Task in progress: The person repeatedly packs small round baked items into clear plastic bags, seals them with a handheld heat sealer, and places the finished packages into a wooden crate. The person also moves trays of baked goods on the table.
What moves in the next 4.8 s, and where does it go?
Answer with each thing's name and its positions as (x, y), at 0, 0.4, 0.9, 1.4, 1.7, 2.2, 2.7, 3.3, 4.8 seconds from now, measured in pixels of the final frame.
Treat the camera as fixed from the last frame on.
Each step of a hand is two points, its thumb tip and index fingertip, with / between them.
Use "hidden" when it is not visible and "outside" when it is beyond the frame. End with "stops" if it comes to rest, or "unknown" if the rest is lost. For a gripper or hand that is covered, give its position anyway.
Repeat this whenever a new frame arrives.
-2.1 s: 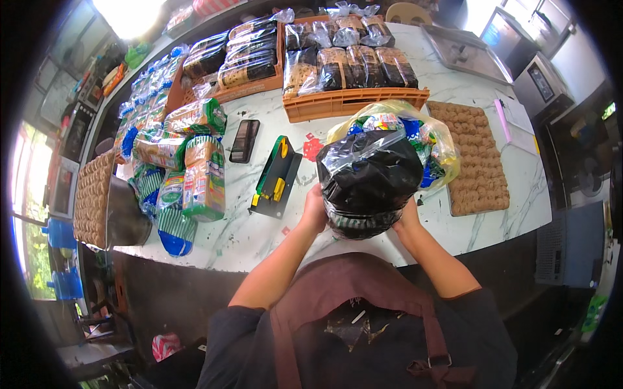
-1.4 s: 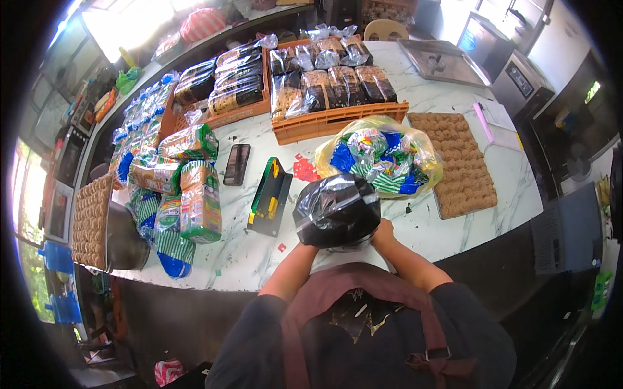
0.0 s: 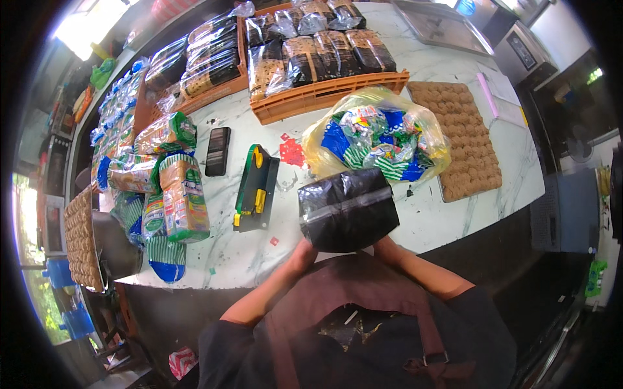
black and clear bread bag with loaf: (348, 209) (348, 223) (360, 219) (363, 216) (355, 205) (351, 218) (330, 262) (341, 255) (340, 254)
green and blue bread wrapper: hidden hidden hidden hidden hidden (332, 262) (350, 238) (360, 219) (383, 230)
left hand: (334, 252)/(335, 227) (328, 229)/(328, 209) (343, 248)/(352, 219) (342, 245)/(352, 218) (342, 238)/(351, 212) (327, 272)/(335, 244) (325, 248)/(329, 233) (324, 257)/(333, 251) (326, 249)/(335, 247)
right hand: (357, 254)/(354, 221) (367, 257)/(359, 217) (345, 251)/(338, 219) (346, 245)/(344, 217) (342, 242)/(345, 211) (333, 277)/(341, 250) (364, 255)/(381, 249) (350, 259)/(341, 231) (339, 275)/(343, 225)

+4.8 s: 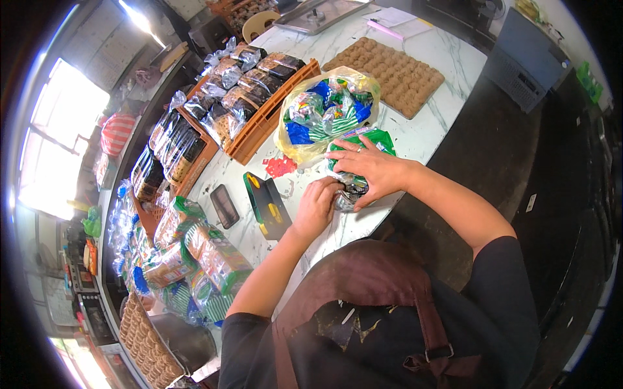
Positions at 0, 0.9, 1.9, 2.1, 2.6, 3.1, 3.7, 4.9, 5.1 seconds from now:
black and clear bread bag with loaf: (349, 193) (343, 204) (334, 217) (323, 205) (313, 187) (320, 186) (292, 183) (312, 256) (309, 270)
green and blue bread wrapper: (362, 151) (354, 169) (347, 187) (350, 183) (332, 169) (330, 157) (340, 169) (325, 194) (311, 196)
left hand: (338, 198)/(341, 189) (322, 218)/(326, 209) (299, 231)/(319, 215) (295, 195)/(305, 182) (265, 163)/(266, 161) (241, 180)/(238, 179) (327, 207)/(337, 192) (320, 207)/(316, 193) (299, 212)/(298, 202)
right hand: (361, 209)/(333, 169) (352, 218)/(327, 186) (346, 233)/(326, 217) (349, 235)/(327, 216) (358, 226)/(356, 212) (375, 145)/(379, 142) (391, 157)/(389, 154) (359, 170)/(352, 163) (354, 178)/(346, 172)

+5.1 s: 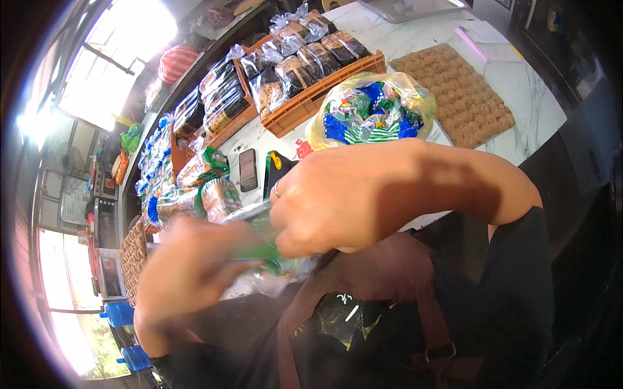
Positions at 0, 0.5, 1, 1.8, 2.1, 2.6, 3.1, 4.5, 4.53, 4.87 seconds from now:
black and clear bread bag with loaf: (282, 272) (302, 249) (302, 231) (302, 231) (302, 231) (302, 231) (293, 238) (366, 209) (369, 207) (344, 211)
green and blue bread wrapper: (261, 248) (142, 247) (176, 85) (322, 128) (370, 117) hidden hidden hidden hidden hidden
yellow plastic bag of wrappers: (373, 112) (373, 112) (373, 112) (373, 112) (393, 113) (381, 111) stops
left hand: (243, 259)/(245, 251) (97, 259)/(59, 211) unknown
right hand: (317, 242)/(313, 232) (283, 260)/(238, 206) (188, 93)/(182, 99) (342, 136)/(328, 127) (344, 138)/(343, 133) (333, 151)/(325, 146) (308, 209)/(308, 207) (333, 209)/(324, 187) (332, 212)/(325, 187) (338, 221)/(342, 178)

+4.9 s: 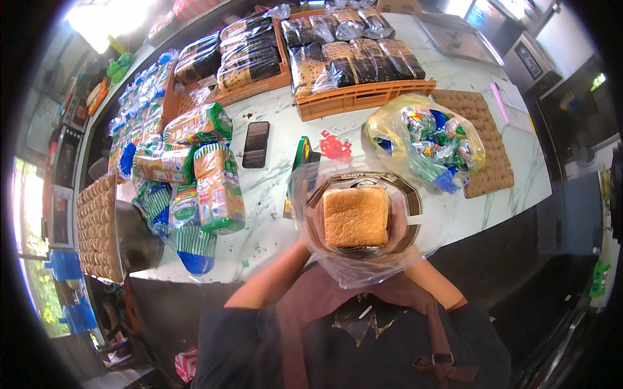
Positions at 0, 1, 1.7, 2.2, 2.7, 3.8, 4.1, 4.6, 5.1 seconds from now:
black and clear bread bag with loaf: (356, 220) (374, 212) (351, 209) (361, 215) (374, 236) (362, 227) (355, 227) (354, 239) (346, 232)
left hand: (330, 197)/(346, 192) (357, 233)/(356, 180) (371, 206)/(374, 177) (362, 243)/(371, 166) (414, 231)/(422, 226) (368, 236)/(369, 204) (389, 246)/(405, 228) (377, 235)/(383, 204) (401, 237)/(406, 212)
right hand: (373, 236)/(380, 192) (371, 258)/(413, 179) (396, 232)/(454, 156) (363, 209)/(370, 201) (363, 241)/(370, 199) (393, 205)/(396, 209) (393, 207)/(394, 208) (397, 207)/(391, 209) (392, 210)/(386, 210)

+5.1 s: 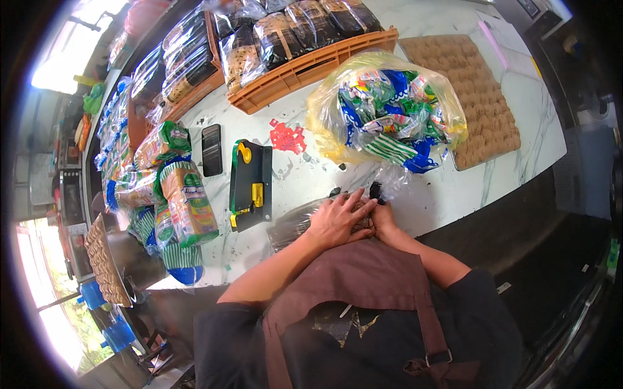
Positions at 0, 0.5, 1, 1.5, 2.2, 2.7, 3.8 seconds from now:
black and clear bread bag with loaf: (321, 222) (318, 221) (259, 263) (283, 242) (267, 231) (274, 264) (300, 271)
left hand: (370, 232)/(375, 201) (368, 233)/(358, 185) (306, 266)/(282, 235) (303, 247)/(284, 232) (255, 298)/(278, 313) (250, 255)/(251, 249) (263, 266)/(279, 274)
right hand: (364, 195)/(359, 194) (366, 196)/(364, 189) (239, 274)/(230, 259) (274, 255)/(280, 208) (261, 232)/(254, 218) (265, 262)/(265, 251) (285, 247)/(277, 242)

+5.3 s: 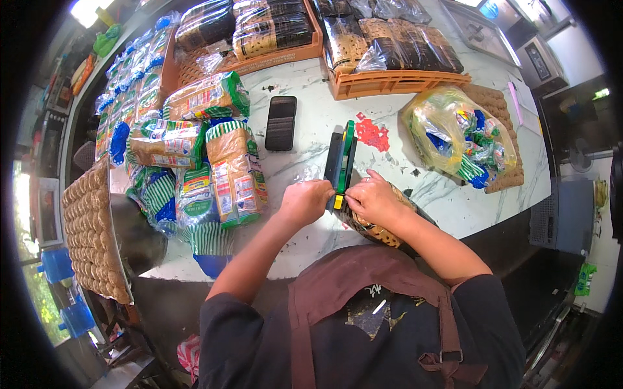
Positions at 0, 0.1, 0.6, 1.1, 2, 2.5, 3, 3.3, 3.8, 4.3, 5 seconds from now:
black and clear bread bag with loaf: (387, 219) (387, 218) (419, 226) (435, 233) (426, 235) (399, 215) (394, 212) (395, 214) (422, 225) (442, 236) (427, 240)
green and yellow bag sealer: (341, 165) (341, 165) (345, 169) (338, 170) (338, 170) (338, 170) (338, 170) (338, 170) (345, 171) (348, 178) (348, 178)
left hand: (327, 194)/(323, 196) (325, 198)/(322, 199) (332, 205)/(342, 187) (385, 220)/(390, 214) (373, 230)/(384, 227) (331, 211)/(323, 210) (324, 192)/(317, 189) (321, 197)/(318, 194) (336, 211)/(343, 194) (389, 218)/(386, 220) (381, 236)/(388, 230)
right hand: (350, 200)/(351, 200) (350, 205)/(351, 204) (376, 216)/(379, 214) (399, 220)/(398, 217) (391, 222)/(375, 219) (339, 212)/(342, 210) (338, 202)/(342, 201) (341, 201)/(343, 200) (376, 217)/(375, 216) (401, 225)/(398, 220) (402, 222)/(381, 218)

